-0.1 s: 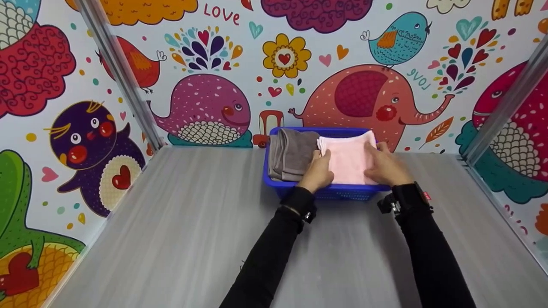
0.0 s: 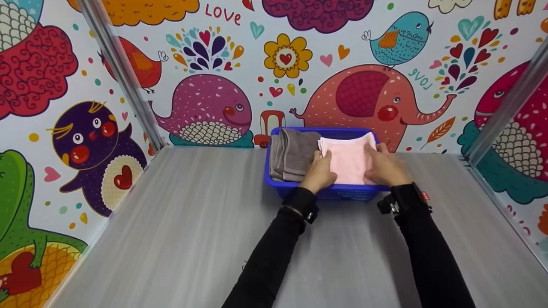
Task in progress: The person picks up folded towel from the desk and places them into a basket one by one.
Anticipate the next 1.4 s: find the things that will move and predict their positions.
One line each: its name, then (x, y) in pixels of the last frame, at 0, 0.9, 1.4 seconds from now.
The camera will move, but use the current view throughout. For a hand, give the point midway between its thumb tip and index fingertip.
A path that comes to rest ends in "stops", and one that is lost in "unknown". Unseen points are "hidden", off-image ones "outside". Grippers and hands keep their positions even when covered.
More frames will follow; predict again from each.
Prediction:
right hand: (366, 161) (361, 172) (360, 172)

